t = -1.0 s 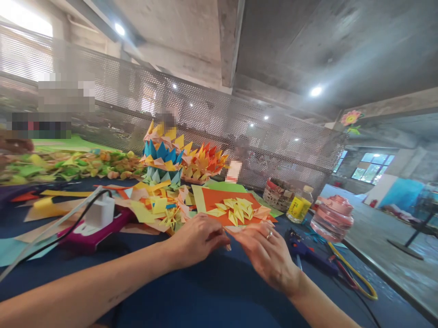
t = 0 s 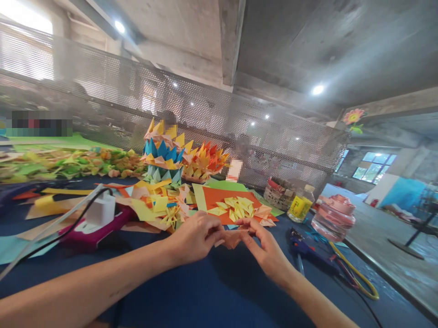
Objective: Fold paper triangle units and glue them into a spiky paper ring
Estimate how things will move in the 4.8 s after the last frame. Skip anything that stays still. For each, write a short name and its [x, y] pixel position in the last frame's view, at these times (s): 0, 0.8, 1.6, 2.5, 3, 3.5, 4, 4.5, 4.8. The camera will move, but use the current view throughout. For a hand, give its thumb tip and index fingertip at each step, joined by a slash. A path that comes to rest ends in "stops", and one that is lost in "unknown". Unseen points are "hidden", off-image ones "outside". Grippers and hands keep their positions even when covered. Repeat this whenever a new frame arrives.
peach folded paper assembly: [223, 240] [227, 245] [226, 236] [226, 240] [226, 242] [225, 245] [227, 247] [226, 254] [225, 253]
peach paper triangle unit: [233, 239] [234, 238] [239, 229] [233, 241] [232, 244] [234, 249] [233, 249] hidden hidden
left hand: [225, 231]/[219, 240] [232, 237]/[231, 249] [225, 237]/[227, 241] [224, 238]/[222, 240] [222, 237]/[223, 241] [221, 239]/[224, 246] [225, 240]/[230, 235] [221, 245]/[221, 254] [221, 245]/[220, 254]
right hand: [242, 235]/[236, 225] [235, 230]/[241, 222] [241, 227]/[242, 230] [235, 238]/[232, 240] [233, 240]/[232, 244] [228, 243]/[229, 238] [229, 247]/[235, 257] [227, 253]/[231, 262] [225, 255]/[228, 261]

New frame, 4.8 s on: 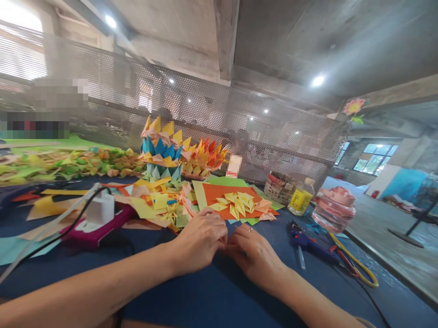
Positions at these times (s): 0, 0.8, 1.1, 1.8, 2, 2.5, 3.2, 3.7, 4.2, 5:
peach folded paper assembly: [226, 247] [226, 240] [227, 238] [229, 227] [228, 229] [229, 231] [228, 230] [228, 230] [222, 224] [224, 226]
dark blue hot glue gun: [313, 245] [313, 245] [313, 245] [313, 245] [313, 245] [313, 245] [313, 245] [316, 239] [267, 209] [259, 235]
left hand: [221, 239]/[221, 248] [224, 234]/[220, 242] [224, 238]/[228, 238] [225, 225]/[230, 231] [222, 223]/[230, 232] [226, 227]/[231, 234] [221, 226]/[228, 233] [219, 226]/[223, 233] [210, 220]/[217, 227] [218, 222]/[220, 230]
right hand: [226, 249]/[229, 254] [230, 242]/[230, 249] [230, 242]/[233, 249] [238, 228]/[233, 226] [262, 216]/[256, 217] [319, 238]/[315, 238] [325, 244]/[318, 239] [310, 241]/[306, 233] [255, 226]/[252, 224] [249, 248]/[256, 251]

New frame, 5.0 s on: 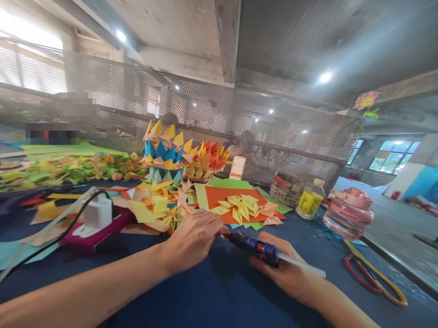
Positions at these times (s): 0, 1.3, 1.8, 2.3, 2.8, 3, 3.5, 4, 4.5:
peach paper triangle unit: hidden hidden hidden hidden hidden [274, 215] [271, 221] [258, 224] [243, 227]
dark blue hot glue gun: [255, 247] [258, 248] [279, 240] [332, 252] [333, 262] stops
right hand: [251, 257]/[259, 260] [254, 253]/[269, 261] [277, 244]/[282, 242] [324, 260]/[330, 252] [294, 218]/[288, 218] [277, 212]/[271, 215] [275, 223]/[275, 226] [257, 215]/[259, 222] [247, 223]/[249, 212]

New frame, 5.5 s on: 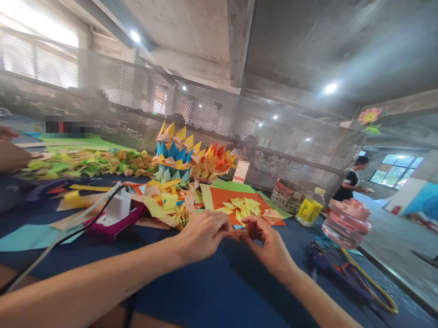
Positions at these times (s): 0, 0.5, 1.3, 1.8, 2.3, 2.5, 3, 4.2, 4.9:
peach folded paper assembly: [231, 234] [231, 236] [230, 238] [232, 242] [233, 243] [233, 244] [234, 246] [230, 242] [230, 246]
peach paper triangle unit: [239, 235] [237, 237] [237, 240] [238, 245] hidden hidden hidden hidden hidden
left hand: [228, 231]/[227, 235] [226, 232]/[227, 236] [225, 233]/[228, 239] [226, 235]/[228, 241] [230, 239]/[239, 227] [230, 241]/[228, 245] [227, 243]/[226, 248] [226, 238]/[224, 245] [231, 246]/[227, 243]
right hand: [241, 233]/[242, 224] [238, 235]/[240, 224] [235, 238]/[234, 229] [232, 241]/[232, 244] [237, 242]/[237, 251] [235, 246]/[235, 253] [238, 247]/[233, 252] [239, 240]/[239, 233] [279, 216]/[279, 214]

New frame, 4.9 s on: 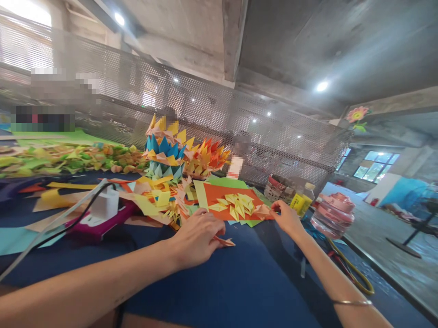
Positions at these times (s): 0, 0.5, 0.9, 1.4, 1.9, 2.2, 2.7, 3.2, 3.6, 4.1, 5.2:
peach paper triangle unit: [266, 212] [241, 219] [236, 227] [235, 224] [237, 224] [233, 228] [234, 230] [232, 227] [231, 231] [238, 220] [254, 235]
left hand: [226, 241]/[222, 239] [234, 232]/[234, 212] [235, 229]/[236, 223] [236, 231]/[236, 226] [235, 221]/[231, 231] [235, 225]/[230, 237] [232, 231]/[230, 240] [233, 225]/[229, 235] [223, 228]/[224, 238] [228, 224]/[229, 222] [215, 235]/[226, 244]
right hand: [272, 210]/[272, 209] [244, 217]/[247, 220] [232, 232]/[232, 236] [237, 224]/[236, 222] [236, 229]/[237, 229] [236, 227]/[235, 232] [236, 228]/[235, 236] [236, 227]/[236, 232] [235, 230]/[236, 237] [246, 220]/[246, 229] [331, 270]/[318, 252]

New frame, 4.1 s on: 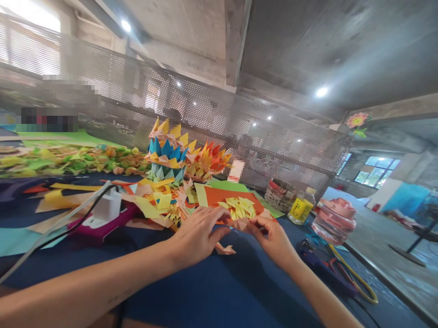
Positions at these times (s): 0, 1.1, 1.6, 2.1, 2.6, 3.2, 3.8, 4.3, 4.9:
peach folded paper assembly: [226, 250] [227, 249] [227, 245] [226, 233] [226, 233] [228, 235] [228, 233] stops
peach paper triangle unit: [240, 224] [255, 239] stops
dark blue hot glue gun: [321, 263] [317, 263] [319, 256] [271, 222] [261, 246] [258, 250] [262, 251] [265, 250] [309, 244]
left hand: [229, 228]/[229, 225] [216, 239]/[227, 248] [224, 250]/[231, 251] [218, 231]/[219, 238] [221, 232]/[218, 238] [222, 236]/[218, 243] [222, 232]/[218, 240] [220, 228]/[216, 237] [220, 228]/[218, 236]
right hand: [247, 224]/[246, 233] [333, 276]/[319, 258] [325, 263]/[320, 256] [265, 233]/[259, 225] [261, 256]/[255, 250] [260, 260]/[247, 248] [266, 260]/[252, 250] [267, 257]/[267, 264] [302, 249]/[308, 246]

